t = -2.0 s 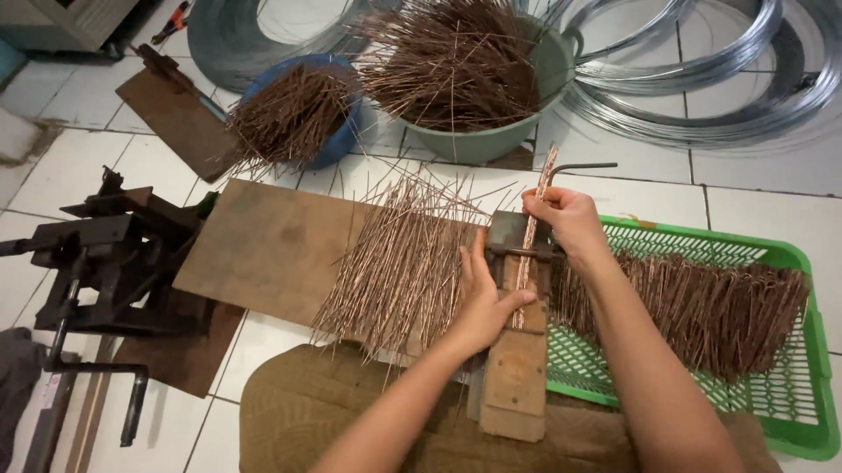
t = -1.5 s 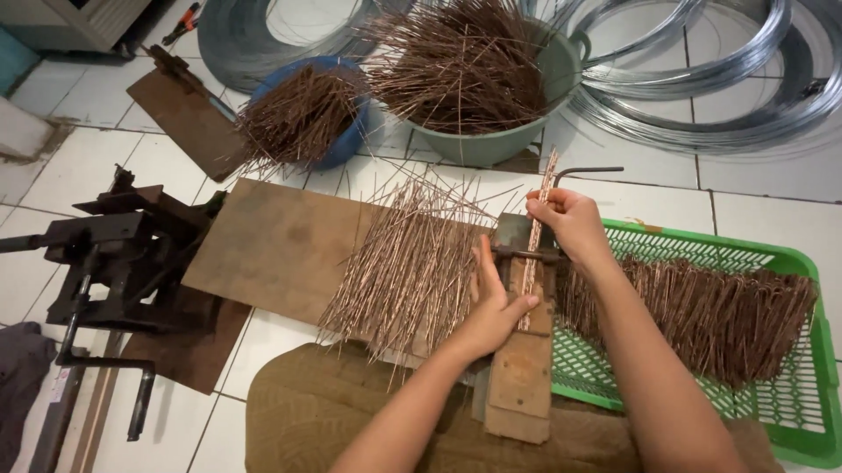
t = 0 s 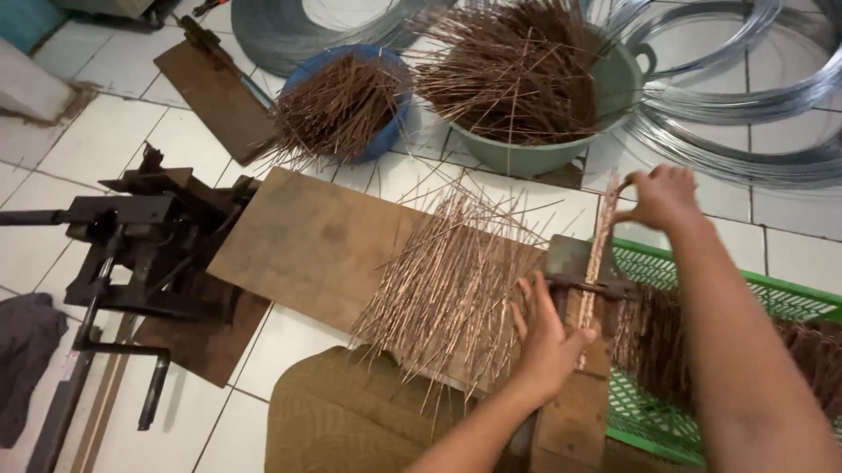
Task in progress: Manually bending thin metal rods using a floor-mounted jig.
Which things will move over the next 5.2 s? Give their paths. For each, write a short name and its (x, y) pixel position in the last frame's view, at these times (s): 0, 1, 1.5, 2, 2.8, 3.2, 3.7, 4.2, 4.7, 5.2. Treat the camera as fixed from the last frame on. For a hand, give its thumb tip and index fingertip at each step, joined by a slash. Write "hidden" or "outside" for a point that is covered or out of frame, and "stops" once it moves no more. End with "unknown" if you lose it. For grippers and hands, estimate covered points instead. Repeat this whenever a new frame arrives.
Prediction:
bundle of thin copper rods: (596, 269) (591, 340) (597, 341) (591, 341) (599, 327) (620, 340) (610, 305) (596, 261) (612, 310) (599, 318)
bent metal lever of the bending jig: (624, 188) (676, 400) (648, 294) (624, 203) (617, 207) stops
left hand: (597, 328)/(530, 269) (592, 313)/(539, 270) (607, 310)/(540, 266) (598, 318)/(573, 262) (620, 325)/(606, 272) (637, 336)/(607, 278) (586, 319)/(557, 260) (601, 318)/(566, 262) (603, 321)/(593, 278) (625, 352)/(634, 330)
right hand: (602, 217)/(626, 181) outside unknown

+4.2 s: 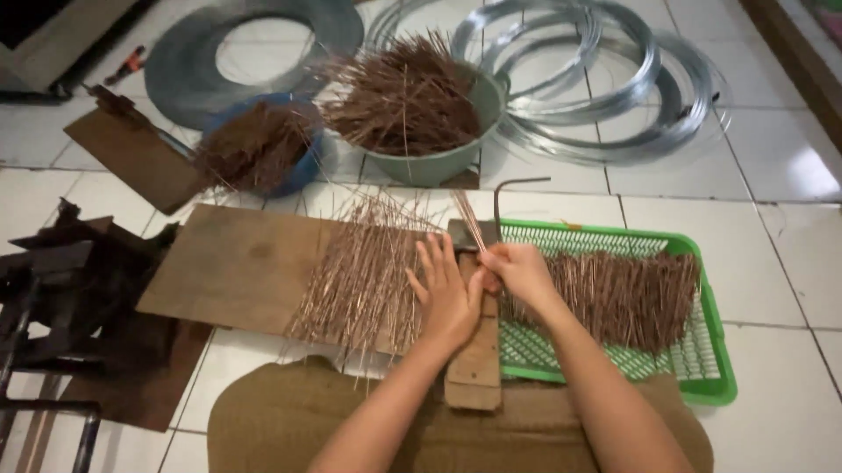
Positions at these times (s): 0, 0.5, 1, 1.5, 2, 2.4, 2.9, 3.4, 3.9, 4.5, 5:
bundle of thin copper rods: (475, 234) (514, 283) (508, 293) hidden hidden hidden hidden hidden hidden hidden hidden
bundle of thin copper rods: hidden hidden hidden hidden (369, 280) (372, 287) (387, 353) (322, 287) (410, 209) (416, 245) (378, 277)
left hand: (479, 274)/(447, 236) (481, 276)/(469, 245) (501, 297)/(506, 279) (395, 310)/(372, 298) (383, 289)/(372, 303) (374, 294)/(372, 288) (395, 342)/(402, 336) (329, 328)/(337, 322) (428, 210)/(405, 211) (431, 252)/(425, 257) (390, 277)/(391, 289)
right hand: (484, 255)/(481, 259) (508, 300)/(514, 301) (498, 300)/(495, 300) (519, 260)/(518, 259) (511, 278)/(505, 268) stops

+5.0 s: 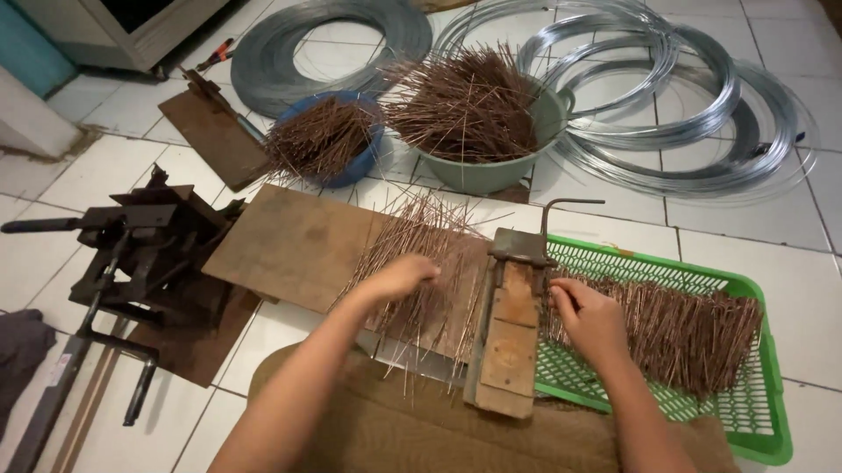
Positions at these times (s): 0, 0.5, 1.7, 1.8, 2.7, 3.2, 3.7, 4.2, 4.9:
bundle of thin copper rods: (424, 272) (418, 317) (382, 317) (379, 329) (392, 269) (396, 232) (420, 257) (502, 248) (483, 260)
left hand: (435, 274)/(434, 286) (427, 322)/(432, 313) (389, 319)/(401, 308) (388, 326)/(409, 314) (391, 284)/(398, 274) (436, 273)/(439, 266) (435, 249)/(436, 239) (517, 255)/(515, 236) (495, 257)/(500, 247)
right hand: (554, 290)/(550, 286) (554, 293)/(551, 289) (555, 296)/(551, 291) (554, 294)/(551, 289) (556, 296)/(552, 291) (534, 300)/(525, 291) (500, 313)/(492, 302) (514, 310)/(515, 284) (508, 322)/(492, 310)

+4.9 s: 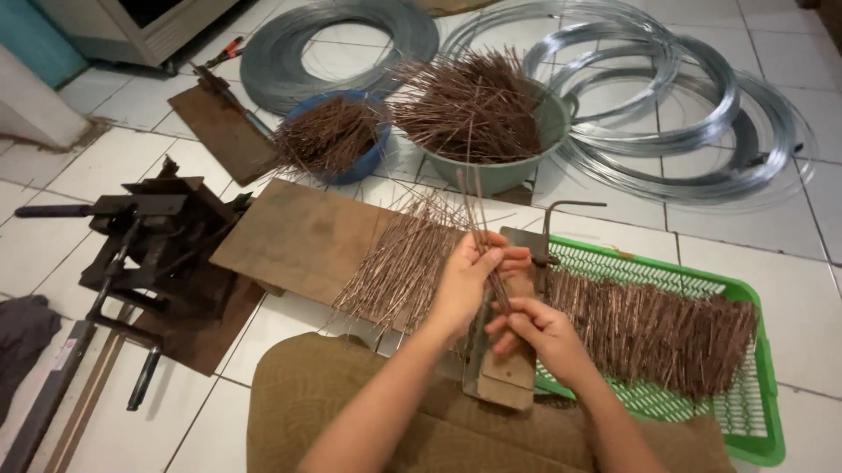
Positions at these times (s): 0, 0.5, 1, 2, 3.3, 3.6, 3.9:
bundle of thin copper rods: (487, 256) (478, 289) (514, 288) (581, 164) (533, 245) stops
left hand: (499, 253)/(505, 244) (477, 264)/(488, 255) (527, 282)/(542, 266) (578, 176)/(581, 170) (540, 235)/(539, 232) (541, 248)/(516, 221) (540, 285)/(490, 239)
right hand: (510, 318)/(494, 307) (509, 335)/(496, 334) (522, 337)/(515, 343) (544, 206)/(545, 208) (530, 205)/(532, 202) stops

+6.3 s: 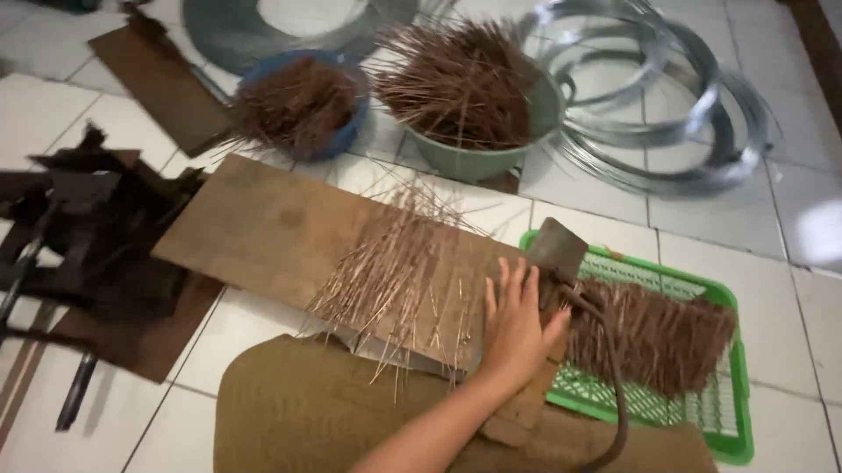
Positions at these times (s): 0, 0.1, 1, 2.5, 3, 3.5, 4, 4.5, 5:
bundle of thin copper rods: (550, 313) (544, 315) (513, 318) (543, 316) (533, 265) (538, 304) (550, 318) hidden hidden
left hand: (571, 308)/(532, 268) (564, 306)/(526, 267) (521, 284)/(492, 258) (539, 309)/(537, 308) (528, 304)/(512, 294) (526, 307)/(505, 284) (525, 421)/(498, 367) (520, 436)/(503, 380) (517, 445)/(504, 376)

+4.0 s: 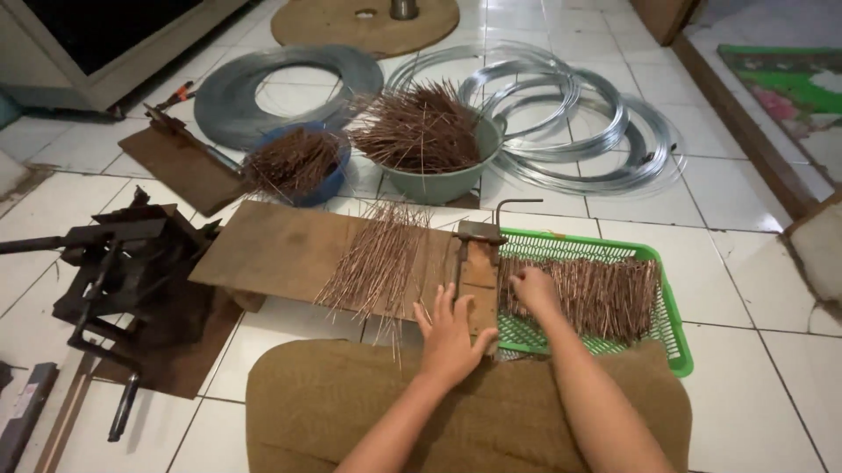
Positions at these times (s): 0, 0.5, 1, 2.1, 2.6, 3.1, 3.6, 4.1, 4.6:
bundle of thin copper rods: hidden hidden hidden hidden (416, 265) (419, 267) (417, 277) (376, 283) (341, 297)
left hand: (497, 332)/(472, 300) (496, 348)/(478, 313) (495, 354)/(479, 310) (453, 275)/(425, 256) (425, 280)/(417, 259) (429, 278)/(426, 268) (424, 294)/(415, 300) (381, 300)/(381, 308) (335, 331)/(343, 328)
right hand: (507, 283)/(514, 285) (536, 253)/(546, 249) (561, 291)/(568, 285) (476, 266)/(506, 258) (476, 273)/(508, 258) (474, 272)/(507, 255) (472, 269)/(505, 253) (472, 267)/(506, 252) (474, 273)/(506, 253)

